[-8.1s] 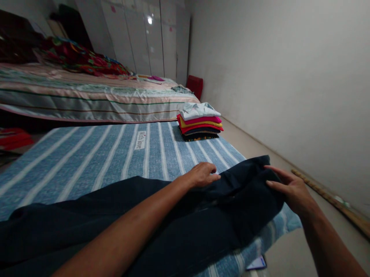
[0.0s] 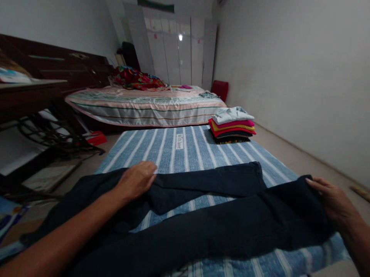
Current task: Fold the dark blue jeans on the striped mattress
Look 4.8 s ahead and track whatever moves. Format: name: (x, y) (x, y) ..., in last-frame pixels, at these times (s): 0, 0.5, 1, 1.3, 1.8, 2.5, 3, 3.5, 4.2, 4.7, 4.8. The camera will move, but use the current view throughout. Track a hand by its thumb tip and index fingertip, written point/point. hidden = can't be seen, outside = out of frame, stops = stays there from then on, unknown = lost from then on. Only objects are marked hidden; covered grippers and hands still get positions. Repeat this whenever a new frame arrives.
dark blue jeans: (168, 223) (168, 205) (167, 198) (170, 197) (170, 197) (168, 198) (168, 200) (168, 201) (171, 200) stops
left hand: (154, 176)/(155, 175) (235, 190)/(236, 192) (216, 170)/(217, 171) (229, 176)/(239, 167) (244, 185)/(245, 184) (236, 188)/(242, 178) (234, 180)/(235, 176) (234, 183)/(236, 177) (260, 186)/(256, 187) (260, 173)/(261, 177) (263, 173)/(263, 178)
right hand: (303, 180)/(307, 180) (288, 201)/(290, 200) (304, 215)/(300, 211) (280, 214)/(279, 211) (270, 217)/(270, 213) (264, 215)/(267, 214) (258, 199)/(260, 200) (272, 189)/(274, 188) (289, 189)/(292, 188) (279, 192)/(277, 189) (276, 191)/(275, 189)

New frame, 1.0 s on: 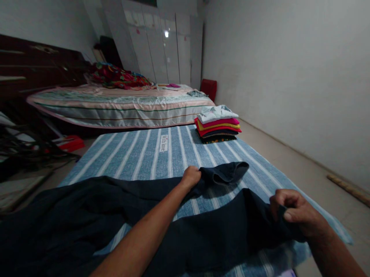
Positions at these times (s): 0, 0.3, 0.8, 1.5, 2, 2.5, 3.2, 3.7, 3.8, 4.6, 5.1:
left hand: (200, 173)/(202, 174) (214, 179)/(224, 168) (228, 188)/(229, 186) (220, 191)/(227, 180) (218, 183)/(219, 178) (219, 186)/(220, 179) (241, 189)/(238, 190) (241, 175)/(242, 180) (244, 176)/(243, 181) (249, 181)/(251, 187) (234, 188)/(233, 190)
right hand: (283, 216)/(280, 212) (261, 217)/(261, 213) (251, 222)/(252, 217) (245, 220)/(249, 218) (241, 202)/(243, 202) (254, 191)/(256, 190) (269, 190)/(272, 188) (258, 195)/(257, 191) (256, 195)/(255, 192) (256, 183)/(257, 179) (261, 174)/(261, 169)

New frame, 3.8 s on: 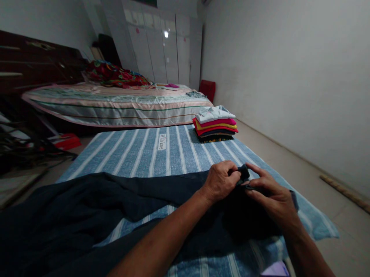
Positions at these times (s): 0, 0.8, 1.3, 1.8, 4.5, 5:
dark blue jeans: (142, 209) (141, 210) (142, 210) (141, 212) (133, 243) (129, 240)
left hand: (238, 173)/(237, 178) (242, 177)/(245, 183) (229, 184)/(228, 186) (207, 210)/(200, 213) (163, 242)/(157, 243) (166, 231)/(159, 241)
right hand: (248, 190)/(248, 187) (249, 179)/(250, 176) (254, 171)/(254, 167) (260, 157)/(262, 152) (282, 150)/(289, 153) (274, 146)/(282, 148)

